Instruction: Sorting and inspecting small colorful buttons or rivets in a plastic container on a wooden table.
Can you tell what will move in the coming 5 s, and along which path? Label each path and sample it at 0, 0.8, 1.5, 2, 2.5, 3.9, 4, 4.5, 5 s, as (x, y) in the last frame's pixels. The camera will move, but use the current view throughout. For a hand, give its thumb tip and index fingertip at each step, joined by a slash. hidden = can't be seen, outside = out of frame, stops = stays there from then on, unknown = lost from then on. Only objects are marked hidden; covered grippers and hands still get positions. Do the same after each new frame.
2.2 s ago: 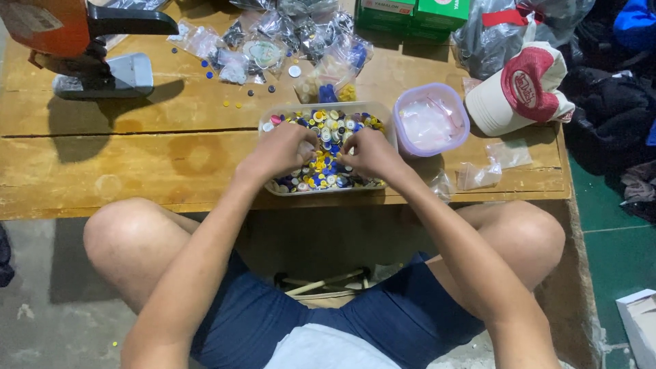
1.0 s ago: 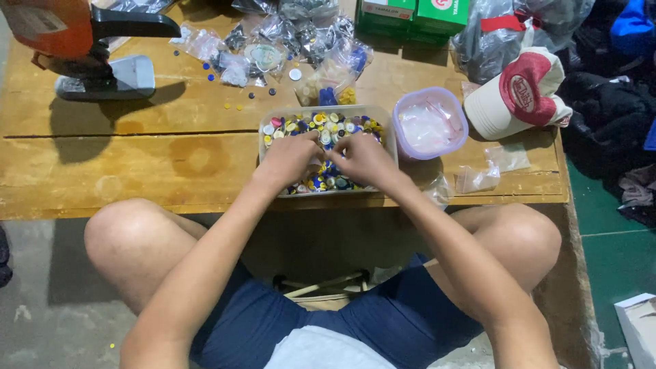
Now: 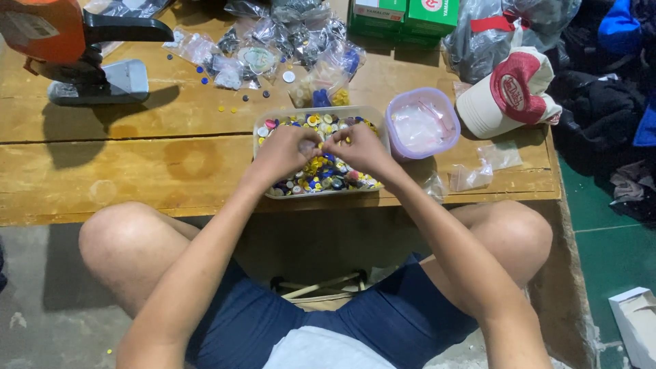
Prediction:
small clear zip bag: (308, 148) (304, 136) (322, 144) (303, 132) (294, 127) (295, 133) (302, 143) stops
left hand: (316, 154)/(321, 148) (326, 138)/(330, 129) (317, 151)/(329, 139) (313, 129)/(313, 129) (304, 126)/(305, 123) (305, 132)/(310, 127) (305, 147)/(315, 143) (300, 157)/(309, 151) (307, 146)/(311, 140)
right hand: (323, 145)/(325, 148) (330, 137)/(330, 134) (358, 138)/(355, 138) (340, 138)/(338, 132) (338, 145)/(338, 141) (324, 143)/(326, 139) (324, 142)/(327, 141) (326, 159)/(320, 152) (319, 158)/(319, 155)

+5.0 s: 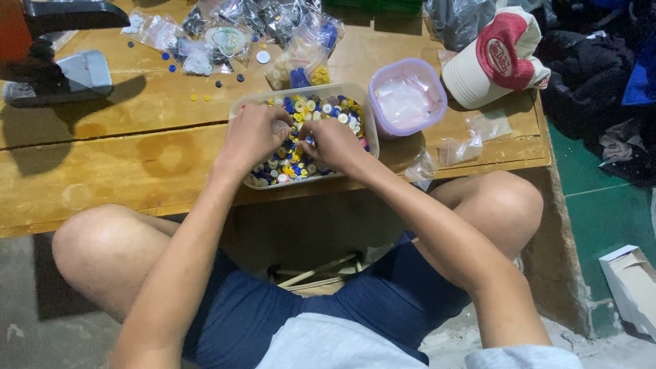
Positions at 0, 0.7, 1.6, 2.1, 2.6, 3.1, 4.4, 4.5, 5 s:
small clear zip bag: (280, 128) (287, 120) (272, 113) (278, 113) (305, 135) (270, 105) (290, 150) (292, 148) (276, 127)
handful of yellow buttons: hidden (315, 132) (320, 124) (322, 119) hidden hidden hidden (326, 107) (332, 114)
left hand: (287, 131)/(291, 124) (310, 121)/(319, 111) (283, 112)/(290, 105) (286, 109)/(293, 102) (311, 140)/(319, 129) (296, 94)/(300, 88) (289, 156)/(292, 148) (291, 154)/(296, 147) (287, 135)/(291, 131)
right hand: (301, 143)/(301, 139) (309, 107)/(292, 114) (312, 107)/(295, 112) (330, 88)/(297, 100) (321, 84)/(292, 110) (320, 96)/(304, 107) (311, 119)/(306, 124) (324, 104)/(324, 111) (331, 98)/(310, 100)

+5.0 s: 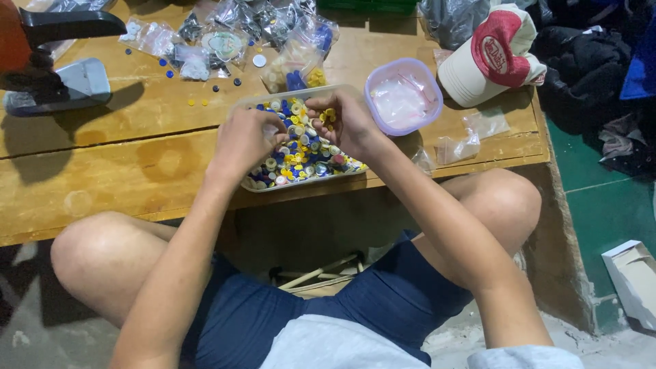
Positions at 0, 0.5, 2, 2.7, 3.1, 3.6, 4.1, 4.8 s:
small clear zip bag: (272, 131) (278, 124) hidden hidden hidden (291, 160) (286, 140) (284, 130)
handful of yellow buttons: (327, 117) (312, 133) hidden hidden hidden hidden hidden (310, 135)
left hand: (282, 139)/(286, 134) (294, 119)/(304, 111) (285, 154)/(289, 149) (286, 166)/(285, 155) (291, 170)/(291, 158) (296, 168)/(293, 159) (288, 143)/(293, 138) (300, 130)/(309, 122)
right hand: (325, 101)/(305, 104) (310, 102)/(290, 120) (309, 152)/(304, 147) (309, 167)/(306, 167) (307, 166)/(303, 166) (309, 163)/(303, 164) (313, 145)/(315, 141) (310, 109)/(295, 120)

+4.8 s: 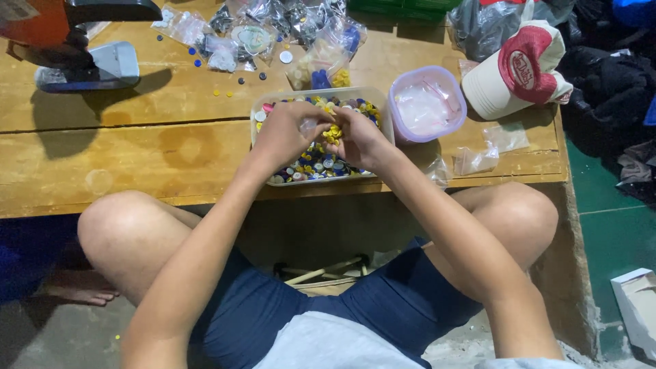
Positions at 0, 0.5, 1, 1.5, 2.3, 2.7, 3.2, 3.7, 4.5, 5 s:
left hand: (325, 127)/(334, 121) (311, 152)/(318, 145) (313, 152)/(313, 144) (309, 137)/(317, 136) (329, 127)/(333, 122) (326, 110)/(325, 108) (310, 146)/(314, 136) (315, 145)/(318, 141) (318, 138)/(318, 135) (301, 127)/(299, 127)
right hand: (335, 108)/(318, 118) (323, 131)/(326, 139) (330, 154)/(323, 149) (320, 141)/(321, 141) (322, 116)/(317, 119) (334, 109)/(323, 115) (348, 116)/(348, 114) (341, 136)/(341, 135) (345, 114)/(342, 113) (357, 126)/(355, 121)

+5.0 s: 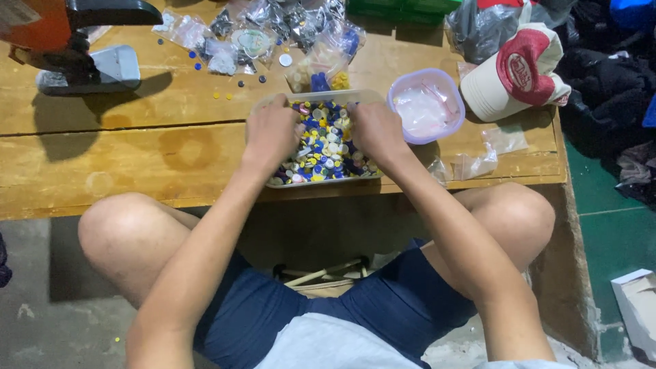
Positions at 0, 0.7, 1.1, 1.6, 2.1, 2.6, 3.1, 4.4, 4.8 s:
handful of yellow buttons: hidden hidden hidden hidden (348, 118) (346, 119) (349, 112) (338, 111) (333, 114)
left hand: (299, 128)/(298, 128) (314, 131)/(317, 123) (327, 125)/(323, 109) (327, 129)/(323, 102) (329, 139)/(322, 108) (334, 147)/(331, 109) (334, 143)/(329, 108) (339, 134)/(322, 113) (333, 128)/(322, 115)
right hand: (355, 128)/(353, 122) (329, 131)/(328, 126) (335, 108)/(327, 115) (355, 106)/(338, 106) (350, 107)/(333, 106) (343, 94)/(325, 100) (352, 105)/(345, 86) (343, 123)/(331, 96) (340, 123)/(329, 96)

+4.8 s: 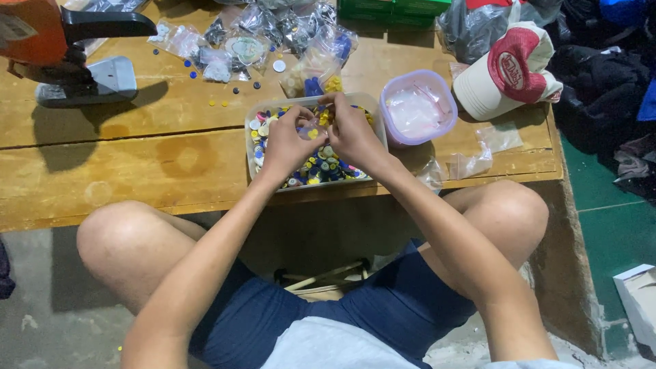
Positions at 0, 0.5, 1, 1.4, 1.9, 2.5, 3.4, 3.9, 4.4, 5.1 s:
small clear zip bag: (310, 130) (312, 125) (317, 124) (316, 122) (322, 129) (324, 148) (322, 138) (302, 133) (298, 135) (305, 145)
handful of yellow buttons: (325, 119) (316, 123) (316, 126) (312, 126) (317, 136) (318, 156) (311, 153) (303, 151) (294, 150) (299, 161)
left hand: (326, 132)/(315, 120) (325, 133)/(317, 112) (334, 131)/(334, 110) (332, 128)/(336, 107) (337, 147)/(332, 97) (337, 164)/(333, 126) (332, 154)/(331, 143) (314, 133)/(320, 123) (290, 110)/(311, 114) (305, 112)/(322, 125)
right hand: (332, 127)/(321, 100) (332, 124)/(319, 101) (336, 99)/(331, 86) (336, 99)/(331, 91) (342, 117)/(344, 115) (334, 154)/(334, 155) (347, 118)/(341, 117) (335, 166)/(334, 153) (351, 131)/(344, 115) (319, 142)/(319, 124)

